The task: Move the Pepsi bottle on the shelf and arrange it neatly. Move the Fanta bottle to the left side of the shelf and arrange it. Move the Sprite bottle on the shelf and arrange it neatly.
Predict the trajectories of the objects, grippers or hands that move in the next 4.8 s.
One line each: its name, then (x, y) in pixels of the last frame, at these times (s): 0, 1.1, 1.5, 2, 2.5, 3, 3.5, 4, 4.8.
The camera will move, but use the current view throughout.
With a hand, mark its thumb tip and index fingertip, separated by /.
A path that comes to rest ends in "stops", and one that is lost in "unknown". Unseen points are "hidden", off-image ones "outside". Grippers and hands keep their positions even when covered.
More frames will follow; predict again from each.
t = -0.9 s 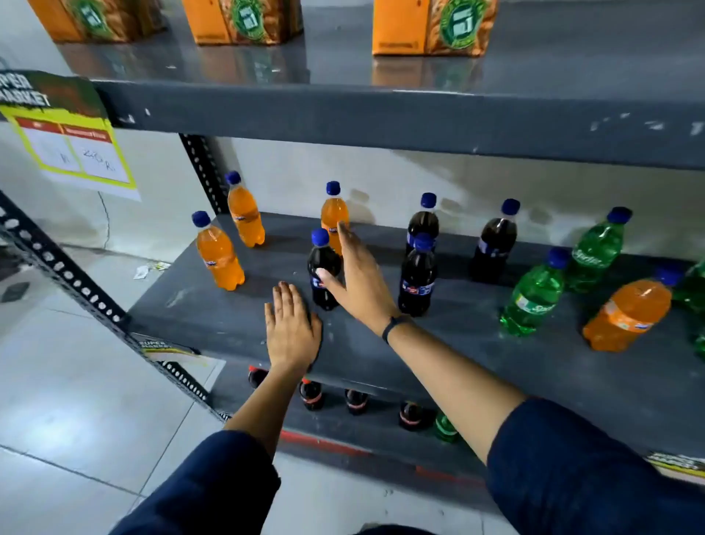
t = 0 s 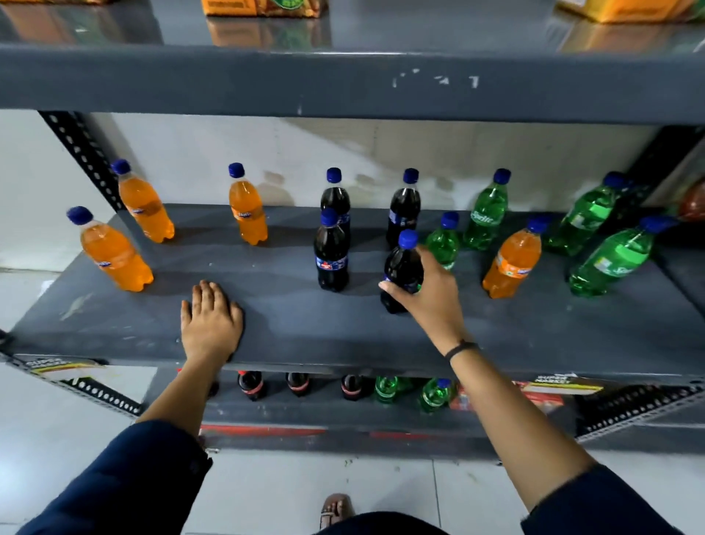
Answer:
Pepsi bottle with blue cap: (402, 274) (400, 273) (400, 273) (400, 273) (400, 273) (400, 273) (400, 273) (414, 254) (413, 256)
orange Fanta bottle: (514, 259) (285, 272) (231, 251) (229, 259) stops
green Sprite bottle: (442, 245) (442, 245) (442, 245) (442, 245) (434, 257) (513, 254) stops
left hand: (232, 304)/(210, 285) (224, 307)/(205, 287) (225, 305)/(205, 285) (283, 321)/(261, 298) (315, 297)/(297, 278) (313, 297)/(296, 278) (313, 297)/(297, 277) (322, 294)/(298, 275) (351, 280)/(309, 273)
right hand: (384, 283)/(412, 245) (267, 308)/(288, 280) (220, 284)/(241, 261) (372, 323)/(378, 324) (415, 291)/(441, 258) (485, 279)/(510, 260) (393, 328)/(425, 291) (388, 281)/(420, 267) (396, 285)/(426, 272)

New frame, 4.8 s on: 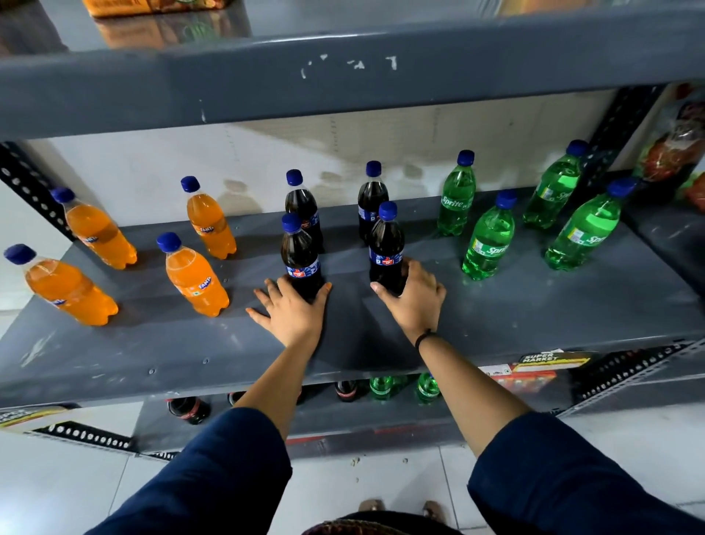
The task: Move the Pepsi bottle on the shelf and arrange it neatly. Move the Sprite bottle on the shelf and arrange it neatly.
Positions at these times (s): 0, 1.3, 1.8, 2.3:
green Sprite bottle: (489, 238) (470, 239) stops
left hand: (327, 284)/(283, 281) (494, 263)/(458, 255) (363, 320)/(351, 310) (123, 326)/(76, 334)
right hand: (374, 282)/(403, 265) (573, 252)/(584, 240) (487, 285)/(500, 302) (199, 325)/(226, 286)

